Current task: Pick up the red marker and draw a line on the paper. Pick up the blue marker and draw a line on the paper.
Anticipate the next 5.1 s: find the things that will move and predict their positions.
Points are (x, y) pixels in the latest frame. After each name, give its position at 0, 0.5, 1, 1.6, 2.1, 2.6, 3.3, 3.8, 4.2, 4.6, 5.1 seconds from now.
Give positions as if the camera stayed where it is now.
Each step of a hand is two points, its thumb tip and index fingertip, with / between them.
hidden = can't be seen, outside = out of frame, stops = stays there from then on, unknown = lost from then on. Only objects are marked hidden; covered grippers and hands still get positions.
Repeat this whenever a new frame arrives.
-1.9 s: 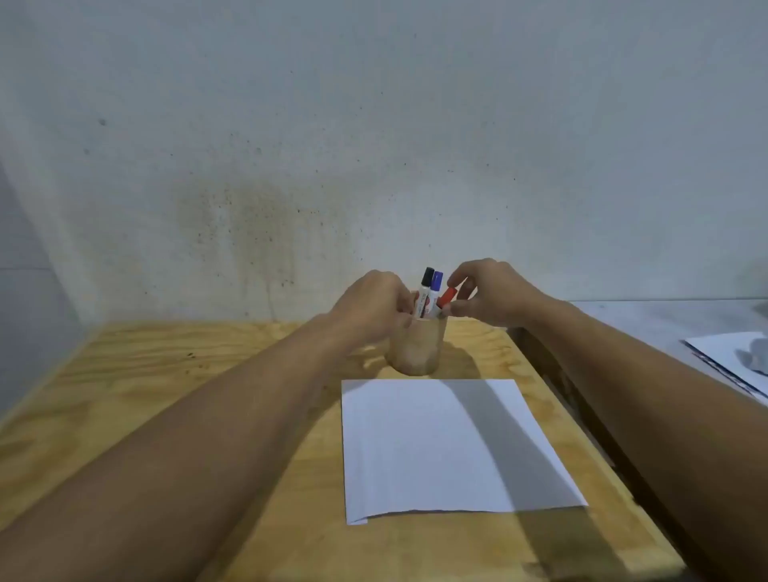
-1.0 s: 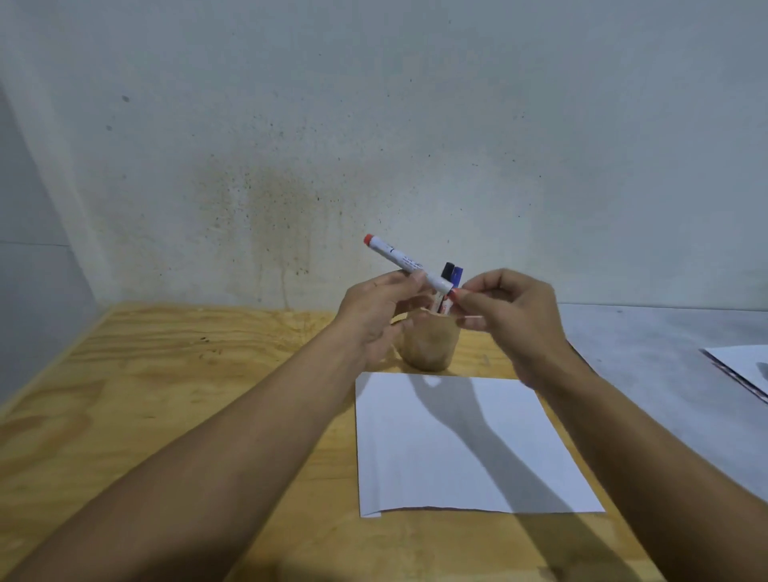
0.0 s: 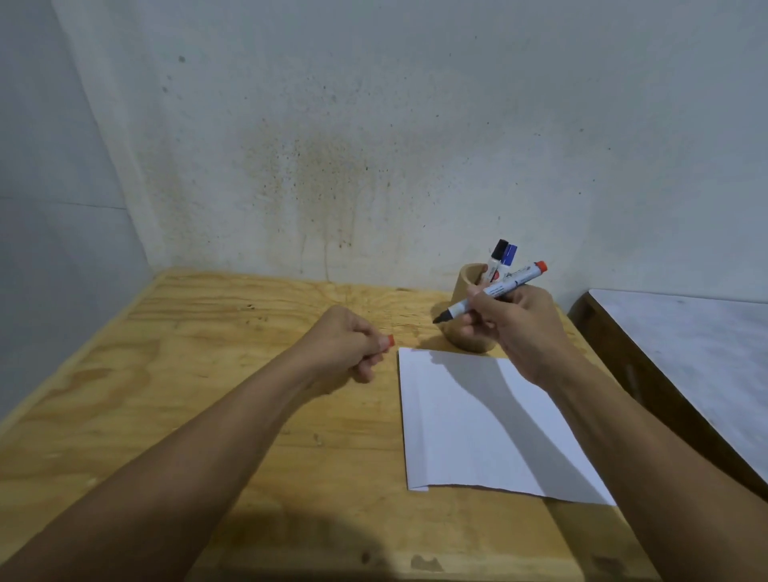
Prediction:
red marker: (492, 292) (472, 314) (460, 330) (446, 327) (445, 329) (444, 330) (448, 327) (441, 328) (458, 292) (509, 265) (507, 277)
red marker cap: (389, 341) (372, 331) (372, 332) (372, 333) (372, 333) (372, 333) (373, 331) (387, 338) (422, 334) (472, 293) (523, 250)
left hand: (389, 341)/(387, 356) (378, 337)/(375, 331) (407, 375)/(398, 359) (416, 386)/(406, 361) (416, 385)/(407, 358) (416, 386)/(406, 360) (366, 337)/(367, 326) (378, 341)/(379, 333) (422, 346)/(417, 330) (447, 299)/(457, 270) (441, 301)/(468, 273)
right hand: (468, 289)/(461, 302) (432, 329)/(445, 319) (421, 337)/(433, 342) (415, 342)/(420, 341) (414, 343)/(419, 344) (412, 348)/(418, 349) (418, 330)/(425, 325) (411, 334)/(409, 330) (439, 305)/(424, 316) (537, 249)/(538, 251) (502, 269)/(507, 270)

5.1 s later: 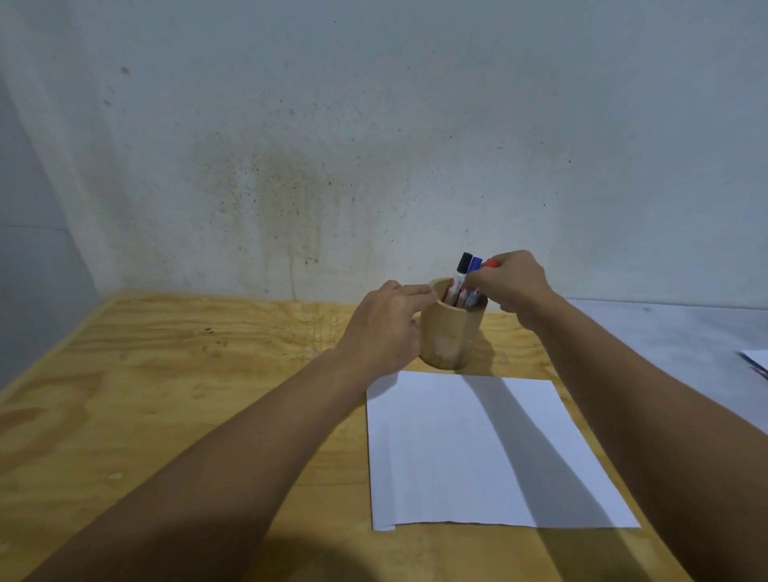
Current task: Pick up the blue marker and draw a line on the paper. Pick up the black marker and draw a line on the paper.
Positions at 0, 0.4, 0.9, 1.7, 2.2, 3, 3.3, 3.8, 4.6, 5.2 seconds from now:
red marker cap: (490, 264) (483, 278) stops
blue marker: (464, 292) (493, 227) (464, 335) (446, 320) (428, 338) (424, 344) (425, 345) (447, 341) (426, 345) (440, 337)
blue marker cap: (474, 264) (525, 174) (409, 295) (336, 352) (338, 339) (338, 339) (338, 339) (338, 339) (354, 345) (377, 337)
left hand: (409, 319)/(435, 289) (409, 323)/(436, 289) (402, 300)/(412, 281) (346, 365)/(342, 335) (384, 401)/(374, 375) (382, 402)/(372, 380) (381, 405)/(371, 382) (371, 384)/(358, 360) (344, 347)/(350, 339) (374, 339)/(372, 329)
right hand: (471, 283)/(476, 284) (509, 190)/(517, 188) (432, 310)/(425, 326) (412, 332)/(403, 310) (380, 363)/(385, 349) (384, 366)/(389, 367) (384, 368)/(387, 371) (397, 353)/(405, 350) (400, 341)/(399, 341) (404, 335)/(404, 334)

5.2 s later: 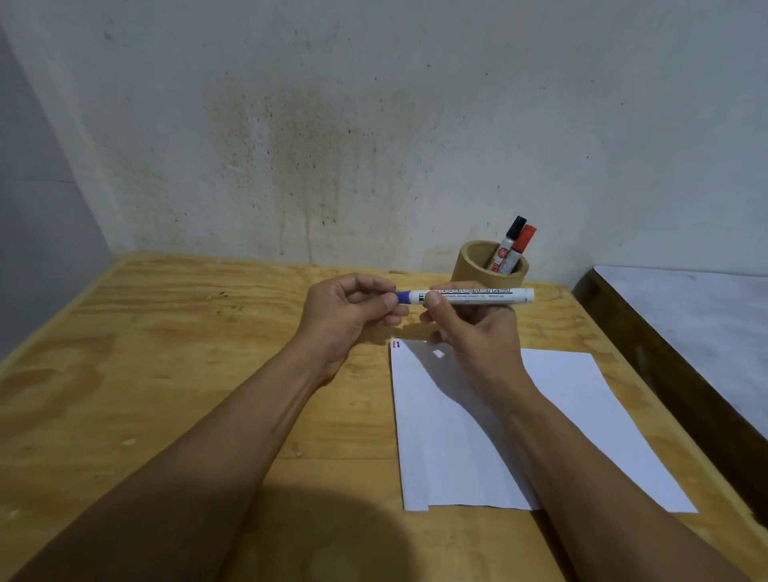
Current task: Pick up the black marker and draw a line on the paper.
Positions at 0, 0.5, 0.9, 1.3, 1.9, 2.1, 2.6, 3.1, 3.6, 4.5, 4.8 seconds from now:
blue marker: (472, 296) (524, 232) (512, 261) stops
blue marker cap: (402, 296) (470, 269) (528, 246) stops
black marker: (500, 253) (500, 253) (500, 253) (496, 236) (499, 251) (464, 285) (462, 337) (471, 277) (458, 312) stops
black marker cap: (516, 227) (516, 227) (516, 227) (513, 202) (432, 201) (406, 238) (381, 266) (360, 289) (343, 308) stops
left hand: (397, 300)/(395, 289) (469, 291)/(477, 252) (456, 289)/(475, 257) (440, 294)/(470, 251) (421, 200)/(429, 178) (395, 240)/(403, 229) (350, 312)/(349, 302) (397, 338)/(387, 320) (410, 369)/(395, 343) stops
right hand: (430, 296)/(430, 295) (550, 230)/(558, 228) (508, 243)/(526, 232) (490, 216)/(505, 221) (444, 210)/(450, 217) (428, 253)/(429, 256) (444, 298)/(420, 295) (427, 294)/(419, 303) (413, 331)/(418, 329) (411, 337)/(416, 335) (413, 338)/(415, 337)

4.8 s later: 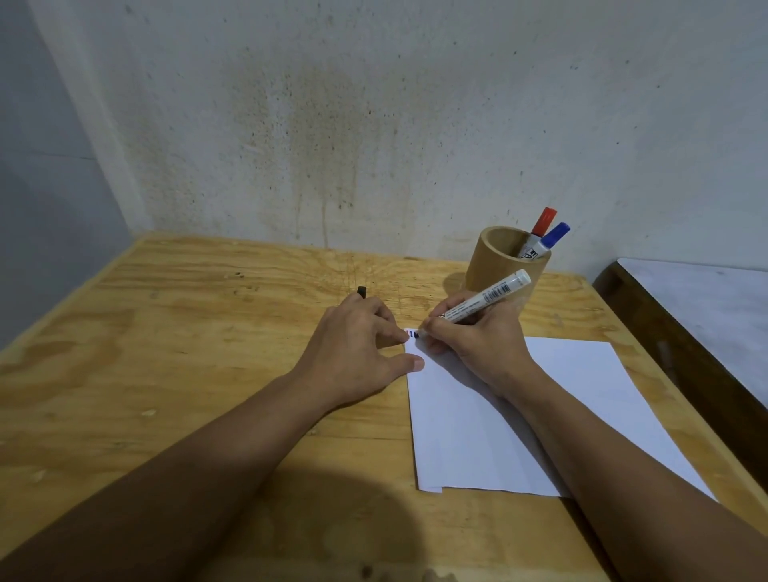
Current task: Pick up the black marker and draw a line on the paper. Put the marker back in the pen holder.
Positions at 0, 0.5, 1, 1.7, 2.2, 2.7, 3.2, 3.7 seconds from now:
black marker: (479, 301) (511, 274) (523, 242) (566, 199) (547, 165) (542, 202) (515, 232) (519, 239)
black marker cap: (361, 292) (361, 299) (423, 256) (484, 236) (541, 192) (591, 154) (534, 198) (535, 217)
left hand: (428, 356)/(413, 330) (355, 304)/(368, 292) (412, 270)/(419, 254) (481, 250)/(467, 240) (496, 273)/(495, 224) (490, 293)/(498, 232) (484, 295)/(497, 235) (486, 312)/(497, 232)
right hand: (430, 324)/(433, 322) (461, 273)/(464, 272) (486, 236)/(489, 243) (531, 195)/(510, 221) (589, 162)/(591, 165) (571, 170)/(575, 143) (516, 201)/(529, 191) (541, 202)/(544, 189)

